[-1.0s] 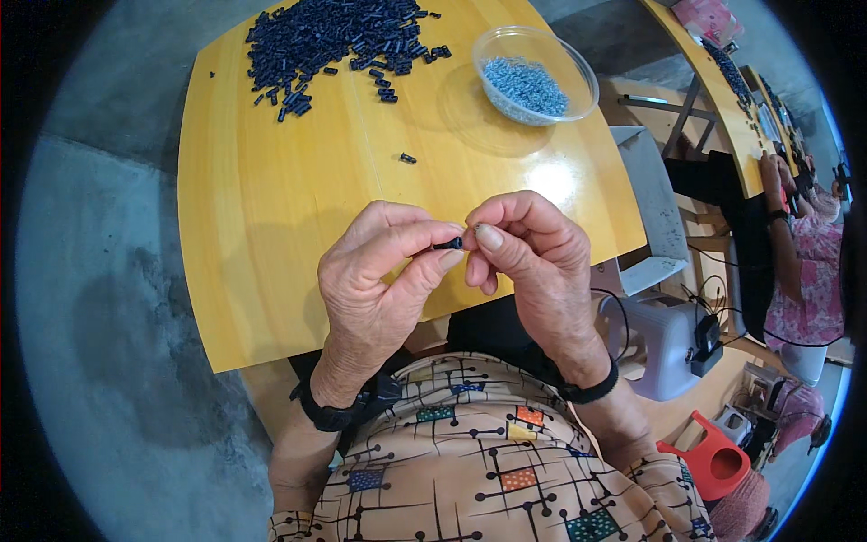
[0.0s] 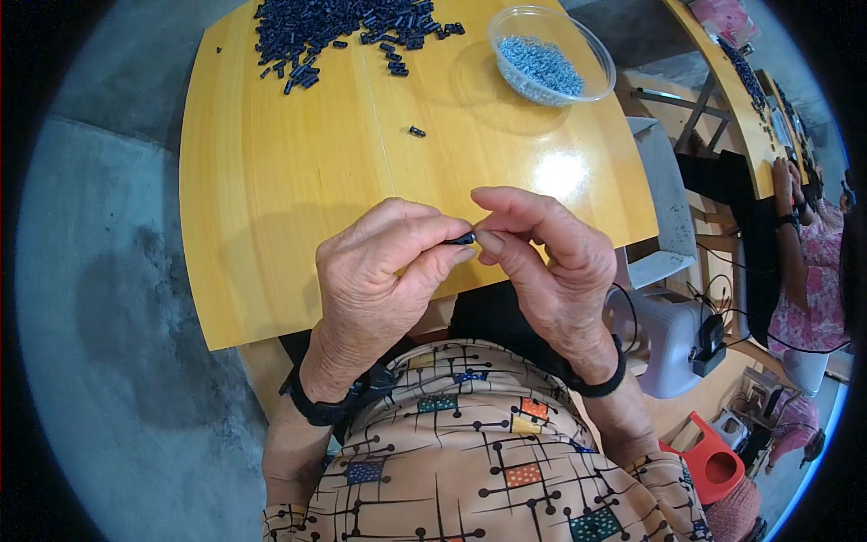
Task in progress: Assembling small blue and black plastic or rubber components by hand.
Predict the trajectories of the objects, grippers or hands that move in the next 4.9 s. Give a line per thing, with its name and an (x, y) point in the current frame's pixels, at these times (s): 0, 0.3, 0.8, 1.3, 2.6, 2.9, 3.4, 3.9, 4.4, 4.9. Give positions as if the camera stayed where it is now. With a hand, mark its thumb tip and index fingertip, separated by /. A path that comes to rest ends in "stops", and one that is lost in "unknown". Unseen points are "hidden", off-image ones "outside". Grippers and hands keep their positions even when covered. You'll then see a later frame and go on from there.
small dark blue plastic tube: (462, 240) (457, 242) (454, 258) (460, 288) (390, 207) (390, 207) (391, 229) (442, 260) stops
small dark blue plastic connector: (417, 131) (417, 131) (417, 131) (417, 131) (417, 131) (419, 133) (444, 178) (478, 241) (460, 254) (453, 257)
left hand: (459, 245)/(455, 227) (455, 252)/(446, 233) (456, 269)/(441, 245) (463, 300)/(449, 272) (393, 218)/(389, 199) (390, 218)/(387, 199) (388, 237)/(387, 219) (440, 274)/(437, 249) (436, 271)/(430, 250) (433, 273)/(428, 255)
right hand: (488, 235)/(486, 193) (481, 238)/(470, 197) (473, 253)/(463, 204) (469, 281)/(439, 245) (437, 154)/(440, 136) (427, 140)/(423, 119) (459, 192)/(454, 195) (495, 238)/(474, 224) (475, 256)/(464, 240) (467, 257)/(457, 241)

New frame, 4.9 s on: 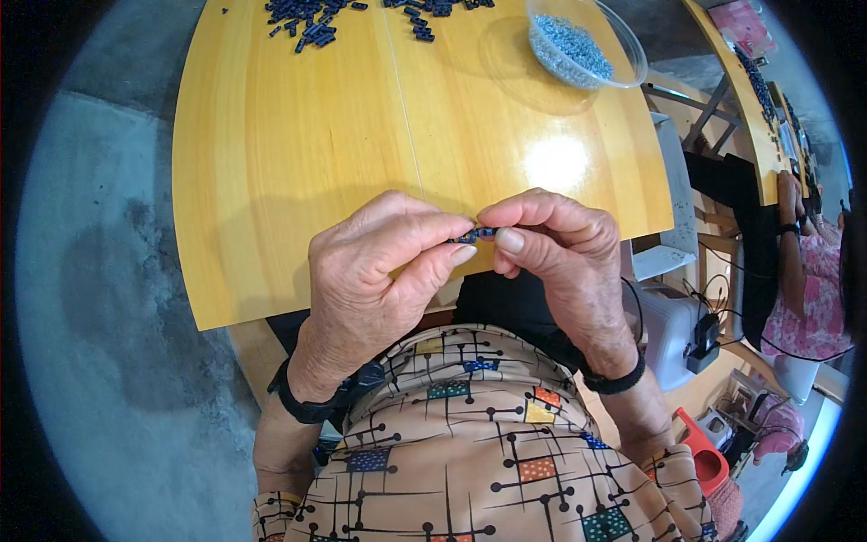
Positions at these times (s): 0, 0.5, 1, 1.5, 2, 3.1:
small dark blue plastic connector: (485, 232) (488, 238) (478, 247) (470, 242) (457, 246) (435, 226)
left hand: (458, 248)/(457, 228) (461, 253)/(459, 232) (458, 261)/(456, 242) (452, 253)/(452, 236) (442, 253)/(446, 236) (419, 233)/(422, 225)
right hand: (498, 233)/(488, 215) (500, 241)/(488, 221) (490, 246)/(477, 229) (480, 242)/(467, 228) (468, 245)/(459, 233) (458, 232)/(446, 229)

